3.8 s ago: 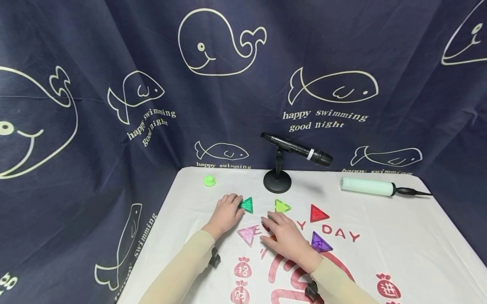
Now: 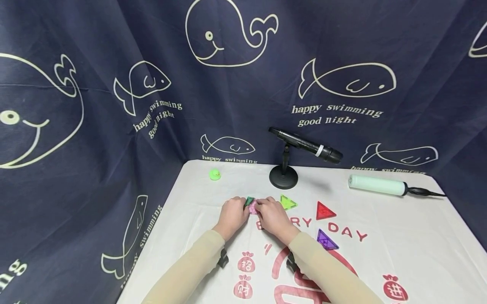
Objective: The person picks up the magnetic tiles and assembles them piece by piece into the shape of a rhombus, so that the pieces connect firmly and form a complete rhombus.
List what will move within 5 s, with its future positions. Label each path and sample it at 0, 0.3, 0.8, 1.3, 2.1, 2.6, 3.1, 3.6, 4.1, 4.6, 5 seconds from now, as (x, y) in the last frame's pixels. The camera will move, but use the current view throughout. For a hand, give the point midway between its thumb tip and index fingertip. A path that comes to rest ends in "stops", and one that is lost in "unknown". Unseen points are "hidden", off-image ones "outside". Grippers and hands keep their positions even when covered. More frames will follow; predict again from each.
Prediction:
lime green triangular magnetic tile: (288, 203) (288, 203) (288, 203) (288, 203) (285, 202) (286, 202) (287, 204) (287, 206) (282, 206) (274, 206) (265, 206)
right hand: (261, 211) (261, 208) (261, 208) (261, 208) (290, 200) (291, 203) (296, 204) (298, 208) (293, 208) (284, 210) (275, 211)

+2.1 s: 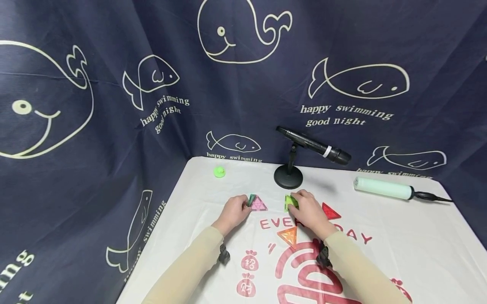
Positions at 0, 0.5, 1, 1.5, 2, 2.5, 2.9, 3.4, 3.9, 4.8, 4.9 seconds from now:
lime green triangular magnetic tile: (290, 202) (291, 202) (292, 204) (292, 206) (288, 206) (279, 206) (270, 205) (267, 203) (263, 201) stops
right hand: (295, 200) (296, 203) (301, 204) (303, 208) (298, 209) (289, 210) (280, 211) (276, 211) (269, 208) stops

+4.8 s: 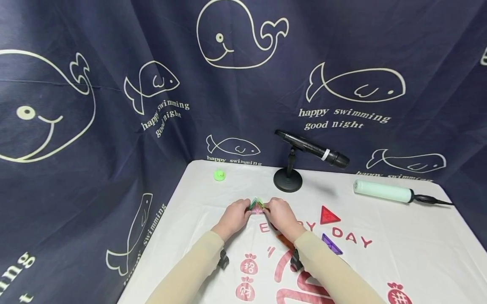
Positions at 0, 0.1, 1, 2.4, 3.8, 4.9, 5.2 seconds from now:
orange triangular magnetic tile: (283, 240) (283, 240) (283, 240) (291, 239) (290, 240) (284, 224) (283, 221)
red triangular magnetic tile: (328, 216) (328, 216) (328, 216) (329, 215) (329, 215) (320, 218) (315, 219)
left hand: (255, 212) (255, 212) (254, 211) (286, 241) (288, 240) (280, 232) (281, 229)
right hand: (267, 209) (267, 209) (275, 209) (334, 218) (334, 218) (324, 220) (318, 219)

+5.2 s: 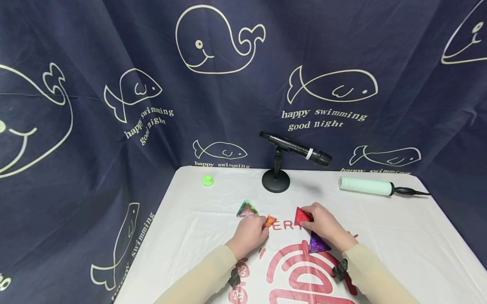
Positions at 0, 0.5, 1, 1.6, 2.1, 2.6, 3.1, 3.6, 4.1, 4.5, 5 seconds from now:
red triangular magnetic tile: (302, 217) (291, 218) (282, 219) stops
left hand: (270, 230) (272, 225) (275, 222) stops
right hand: (306, 218) (293, 218) (285, 219) (282, 221) (283, 221) (282, 220) (283, 219) (299, 223) (317, 233) (324, 246) (324, 246)

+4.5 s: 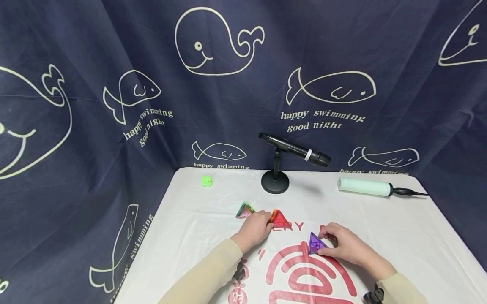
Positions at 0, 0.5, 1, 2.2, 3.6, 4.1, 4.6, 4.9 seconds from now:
purple triangular magnetic tile: (316, 244) (316, 244) (316, 236) (300, 225) (286, 215) stops
right hand: (323, 246) (323, 247) (324, 239) (311, 231) (293, 224) stops

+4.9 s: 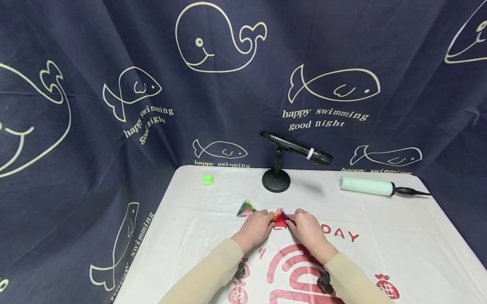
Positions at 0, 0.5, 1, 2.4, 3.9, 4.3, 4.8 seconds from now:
dark green triangular magnetic tile: (242, 208) (242, 208) (242, 208) (243, 206) (248, 211) (248, 211) (252, 213)
pink triangular magnetic tile: (247, 212) (247, 212) (247, 212) (248, 212) (254, 209) (254, 209) (258, 211)
orange triangular magnetic tile: (277, 214) (277, 214) (276, 216) (276, 217) (288, 211) (287, 210) (283, 208)
left hand: (278, 224) (278, 225) (276, 226) (248, 203) (249, 209) (250, 211) (254, 211)

